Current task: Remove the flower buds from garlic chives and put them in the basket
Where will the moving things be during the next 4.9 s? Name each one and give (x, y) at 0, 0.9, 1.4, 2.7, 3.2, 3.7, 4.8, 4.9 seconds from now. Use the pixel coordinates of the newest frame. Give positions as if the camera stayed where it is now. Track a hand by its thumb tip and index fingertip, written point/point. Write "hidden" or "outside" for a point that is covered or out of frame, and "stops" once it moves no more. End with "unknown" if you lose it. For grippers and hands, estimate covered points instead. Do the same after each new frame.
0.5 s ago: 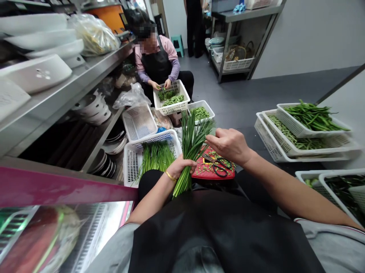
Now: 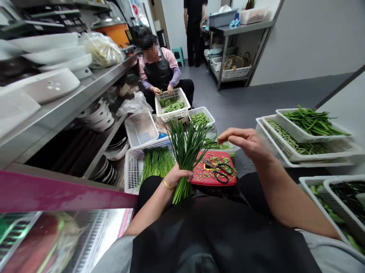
bunch of trimmed garlic chives: (185, 159) (185, 155) (190, 156) (130, 143) (135, 159) (144, 161) stops
left hand: (194, 173)/(198, 165) (193, 168)/(191, 168) (199, 172)/(198, 166) (138, 149)/(136, 149) (140, 165)/(136, 165) (151, 153)/(148, 156) (177, 153)/(177, 154) (187, 150)/(189, 150)
right hand: (226, 132)/(222, 134) (202, 158)/(199, 148) (209, 133)/(213, 132) (213, 159)/(216, 160) (212, 160)/(215, 160) (181, 166)/(183, 170) (191, 154)/(194, 157) (203, 152)/(205, 153)

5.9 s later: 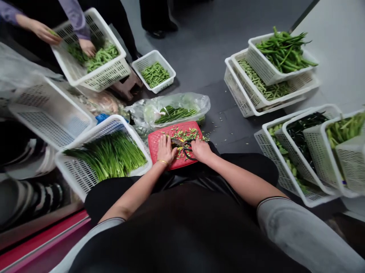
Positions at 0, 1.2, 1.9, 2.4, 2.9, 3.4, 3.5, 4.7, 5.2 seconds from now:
black scissors: (186, 146) (216, 168) (216, 136) (185, 146) stops
bunch of garlic chives with buds: (176, 114) (176, 114) (176, 114) (176, 114) (176, 114) (176, 114) (176, 114) (180, 109) (179, 95)
clear plastic bag: (175, 109) (175, 109) (175, 109) (175, 109) (172, 108) (171, 104) (172, 108) (171, 108) (161, 109)
pile of cut chive buds: (184, 141) (198, 171) hidden hidden hidden hidden hidden hidden hidden
left hand: (176, 147)/(170, 136) (199, 163)/(201, 153) (197, 155)/(198, 142) (163, 123)/(166, 121) (144, 102)/(147, 100) (172, 118)/(174, 113) (175, 127)/(173, 125) (175, 134)/(177, 135) (163, 126)/(166, 127)
right hand: (193, 148)/(194, 146) (227, 173)/(224, 171) (219, 144)/(220, 145) (192, 151)/(191, 145) (184, 117)/(185, 115) unknown

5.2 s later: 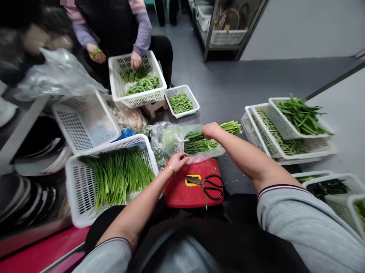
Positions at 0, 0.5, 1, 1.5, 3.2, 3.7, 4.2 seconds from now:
bunch of garlic chives with buds: (214, 137) (260, 117) (243, 153) (106, 199) (196, 177) (192, 182) (186, 173)
clear plastic bag: (191, 143) (199, 154) (204, 155) stops
left hand: (189, 158)/(190, 158) (199, 165)/(195, 159) (223, 176)/(218, 138) (144, 201)/(142, 199) (192, 188)/(191, 181) (189, 190)/(189, 181) (188, 186)/(188, 183)

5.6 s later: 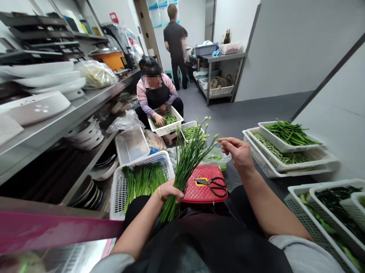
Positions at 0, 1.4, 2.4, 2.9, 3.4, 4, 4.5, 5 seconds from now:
bunch of garlic chives with buds: (184, 168) (179, 169) (180, 165) (186, 167) (176, 169) stops
small bunch of garlic chives with buds: hidden (249, 120) (255, 143) (230, 137) (221, 144) (210, 152) (200, 157) (261, 136)
left hand: (182, 197)/(181, 195) (180, 196)/(177, 196) (183, 181)/(178, 181) (182, 185)/(181, 183) (181, 184)/(177, 184) (181, 189)/(177, 192) (182, 189)/(183, 186) (182, 188)/(178, 189)
right hand: (219, 142)/(217, 142) (245, 119)/(244, 129) (257, 123)/(256, 131) (225, 118)/(225, 123) unknown

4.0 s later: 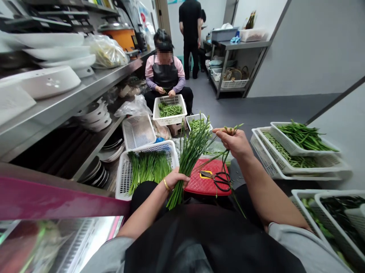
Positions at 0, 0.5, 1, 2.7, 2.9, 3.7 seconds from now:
bunch of garlic chives with buds: (187, 162) (185, 163) (184, 161) (172, 157) (172, 158) (175, 161)
small bunch of garlic chives with buds: (227, 146) (217, 150) (294, 133) hidden (246, 136) (269, 116)
left hand: (191, 179)/(186, 182) (192, 180)/(192, 176) (192, 178)/(186, 178) (180, 169)/(178, 170) (182, 170)/(178, 172) (184, 176)/(179, 178)
right hand: (215, 132)/(213, 132) (211, 136)/(210, 139) (313, 90)/(300, 116) unknown

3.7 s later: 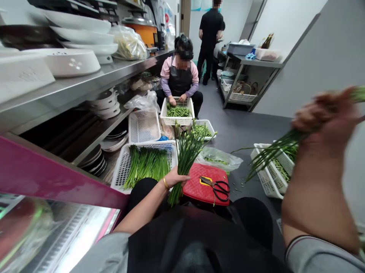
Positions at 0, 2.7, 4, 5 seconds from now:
bunch of garlic chives with buds: (184, 162) (182, 167) (192, 168) (185, 166)
small bunch of garlic chives with buds: (297, 135) (296, 145) (230, 157) (251, 143)
left hand: (192, 179)/(185, 180) (189, 181)/(184, 182) (199, 188)/(193, 187) (192, 182)/(186, 184)
right hand: (320, 92)/(303, 106) (328, 99)/(309, 122) (222, 142)/(224, 144) unknown

